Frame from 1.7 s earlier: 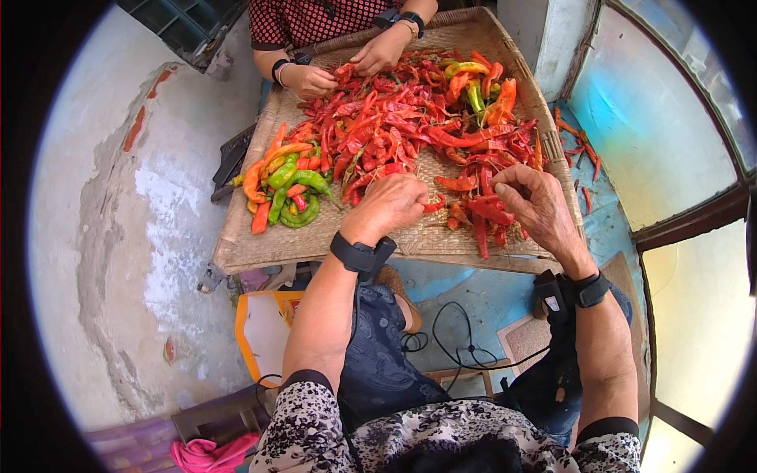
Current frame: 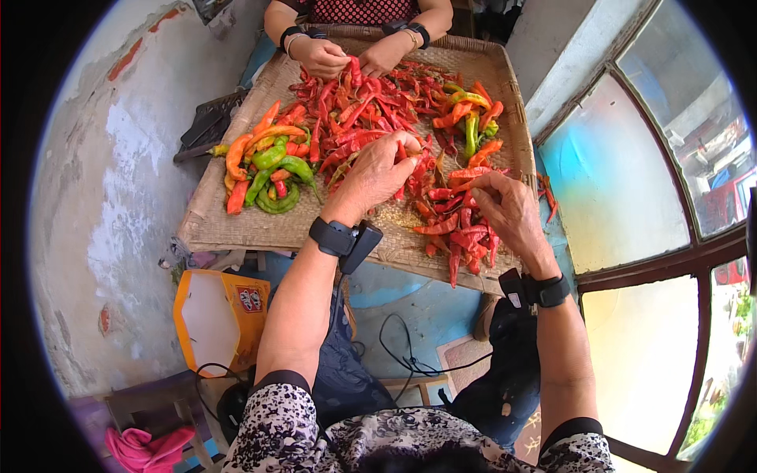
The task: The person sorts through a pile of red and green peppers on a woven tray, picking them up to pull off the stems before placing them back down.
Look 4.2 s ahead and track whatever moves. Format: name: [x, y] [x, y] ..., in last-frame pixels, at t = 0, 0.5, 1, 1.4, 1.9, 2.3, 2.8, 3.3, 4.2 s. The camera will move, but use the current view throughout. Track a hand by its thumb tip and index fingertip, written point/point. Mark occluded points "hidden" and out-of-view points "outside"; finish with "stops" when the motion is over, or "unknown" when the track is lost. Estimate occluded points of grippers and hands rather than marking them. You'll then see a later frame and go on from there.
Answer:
short red pepper: [401, 151] [376, 99] hidden hidden hidden hidden hidden hidden hidden
pale yellow dried pepper: hidden hidden hidden hidden hidden hidden [475, 195] [462, 175] [405, 128]
left hand: [415, 156]/[414, 147] [374, 102]/[370, 84] [400, 157]/[403, 134] [390, 173]/[393, 151] [478, 171]/[466, 155] [472, 211]/[482, 197] [461, 207]/[471, 196] [446, 158]/[453, 150] [470, 173]/[452, 168]
right hand: [479, 190]/[478, 188] [490, 201]/[488, 194] [499, 200]/[499, 194] [504, 200]/[504, 193] [534, 190]/[534, 185] [517, 212]/[521, 205] [514, 224]/[516, 219] [505, 202]/[511, 192] [547, 185]/[562, 164]

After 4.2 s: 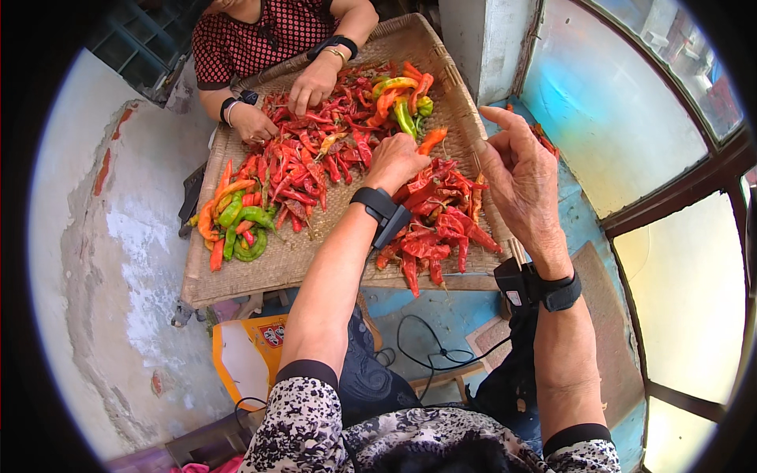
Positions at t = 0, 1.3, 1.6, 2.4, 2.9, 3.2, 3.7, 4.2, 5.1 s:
large orange pepper: [431, 141] [440, 98] [440, 98] [440, 98] [432, 128] [434, 114] [429, 87] stops
slender red pepper: hidden hidden [428, 139] [342, 99] hidden hidden hidden hidden hidden
left hand: [425, 156]/[406, 159] [438, 140]/[429, 135] [420, 142]/[421, 139] [325, 117]/[320, 107] [422, 157]/[408, 142] [420, 147]/[408, 136] [430, 148]/[422, 134] [380, 175]/[382, 154] [377, 174]/[397, 144]
right hand: [480, 143]/[488, 112] [494, 146]/[498, 118] [494, 145]/[497, 122] [473, 160]/[469, 141] [489, 158]/[487, 138] [494, 159]/[492, 139] [499, 154]/[499, 139] [476, 161]/[475, 147] [466, 168]/[466, 155]

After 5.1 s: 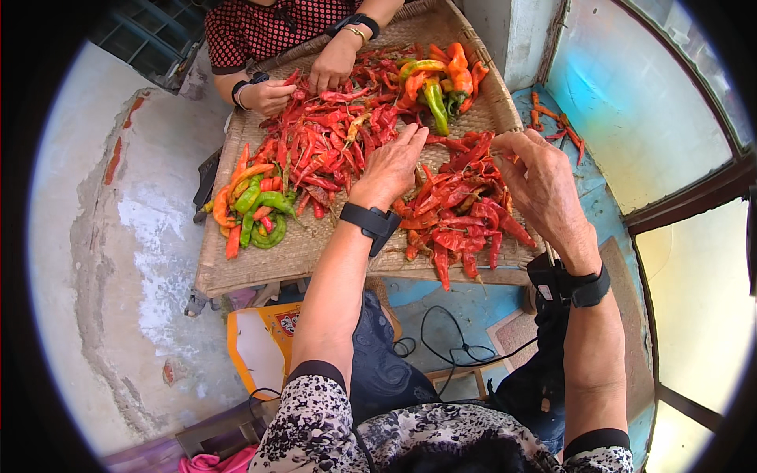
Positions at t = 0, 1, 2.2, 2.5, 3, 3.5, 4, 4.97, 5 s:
small orange-red pepper: hidden [370, 193] [371, 190] [310, 126] hidden hidden hidden hidden hidden
small red pepper: hidden hidden hidden hidden hidden hidden [466, 146] [415, 164] [410, 160]
left hand: [403, 159]/[424, 128] [352, 141]/[354, 157] [358, 193]/[356, 183] [319, 129]/[301, 120] [411, 173]/[401, 176] [375, 122]/[362, 115] [467, 152]/[463, 134] [442, 165]/[439, 148] [433, 159]/[431, 146]
right hand: [500, 155]/[500, 142] [488, 170]/[486, 157] [492, 174]/[486, 163] [493, 176]/[484, 166] [488, 180]/[484, 168] [525, 144]/[524, 134] [538, 145]/[536, 132] [470, 172]/[463, 141] [474, 168]/[467, 140]

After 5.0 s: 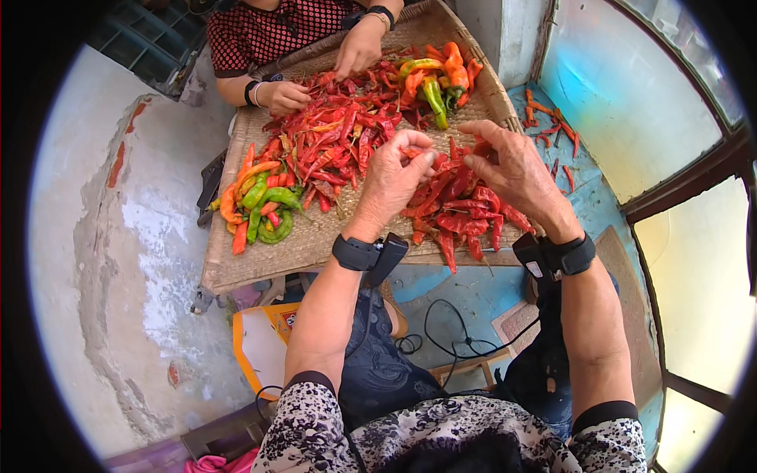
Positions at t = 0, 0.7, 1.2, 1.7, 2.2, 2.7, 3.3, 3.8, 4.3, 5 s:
thin curved red pepper: hidden [456, 153] [416, 141] [417, 156] [417, 156] [417, 156] hidden hidden hidden hidden
thin orange-red pepper: hidden hidden hidden [348, 104] [458, 153] hidden hidden hidden hidden hidden
left hand: [434, 150]/[431, 138] [457, 166]/[458, 153] [404, 145]/[392, 137] [366, 120]/[362, 113] [456, 163]/[456, 159] [382, 124]/[376, 116] [400, 165]/[404, 153] [428, 176]/[423, 158] [399, 132]/[385, 116] [417, 137]/[418, 132]
right hand: [472, 156]/[465, 129] [479, 141]/[469, 127] [495, 134]/[487, 126] [488, 137]/[483, 129] [462, 148]/[455, 143] [483, 138]/[479, 111] [480, 142]/[476, 116] [485, 143]/[478, 121] [506, 124]/[500, 104] [504, 128]/[499, 107]

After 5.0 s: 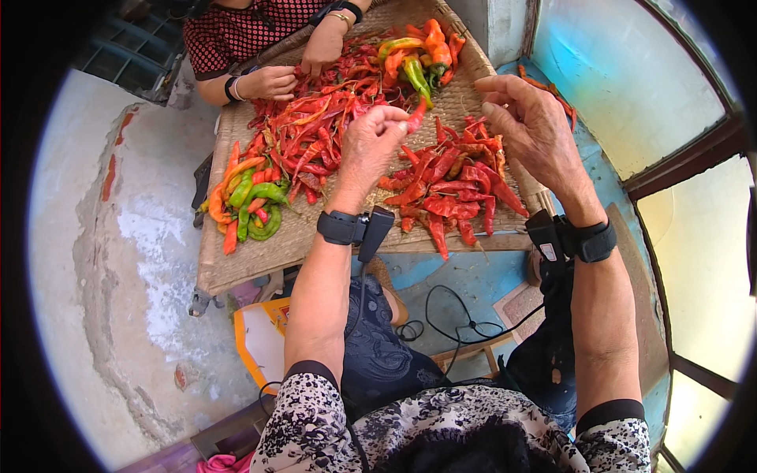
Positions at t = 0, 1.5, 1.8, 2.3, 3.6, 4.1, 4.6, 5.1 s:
left hand: [401, 120]/[402, 115] [338, 121]/[329, 106] [420, 165]/[411, 161] [353, 142]/[345, 132] [383, 161]/[382, 153] [388, 144]/[387, 123] [415, 141]/[412, 133] [365, 116]/[355, 103]
right hand: [489, 104]/[482, 83] [488, 103]/[482, 86] [488, 105]/[482, 86] [489, 108]/[482, 89] [476, 114]/[471, 93] [478, 117]/[467, 98] [488, 113]/[482, 89] [489, 115]/[477, 96]

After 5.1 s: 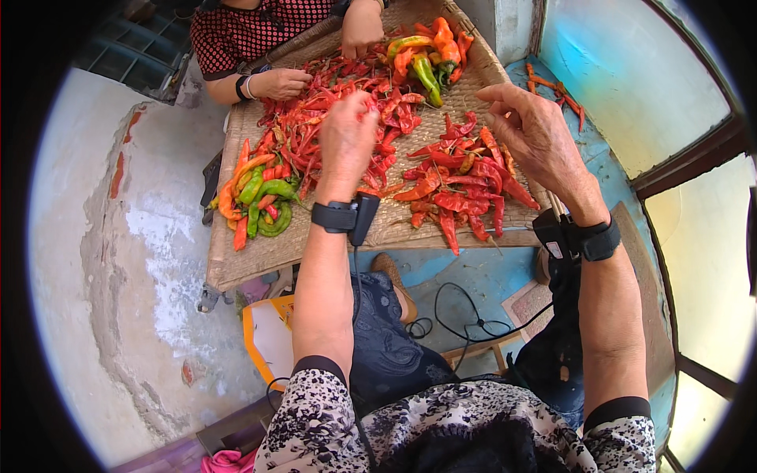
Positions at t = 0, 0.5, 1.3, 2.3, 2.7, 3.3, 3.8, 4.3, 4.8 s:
small yellowish dried pepper: hidden hidden hidden hidden hidden hidden hidden [396, 153] [311, 127]
left hand: [374, 114]/[363, 101] [407, 123]/[402, 121] [409, 166]/[405, 158] [369, 118]/[366, 116] [410, 172]/[404, 165] [384, 147]/[375, 136] [337, 142]/[330, 136] [399, 164]/[390, 159] [326, 133]/[314, 127]
right hand: [497, 112]/[485, 93] [499, 108]/[491, 86] [507, 105]/[496, 89] [485, 116]/[470, 95] [486, 117]/[473, 98] [488, 120]/[475, 103] [487, 121]/[473, 102] [478, 126]/[467, 107] [477, 128]/[466, 108]

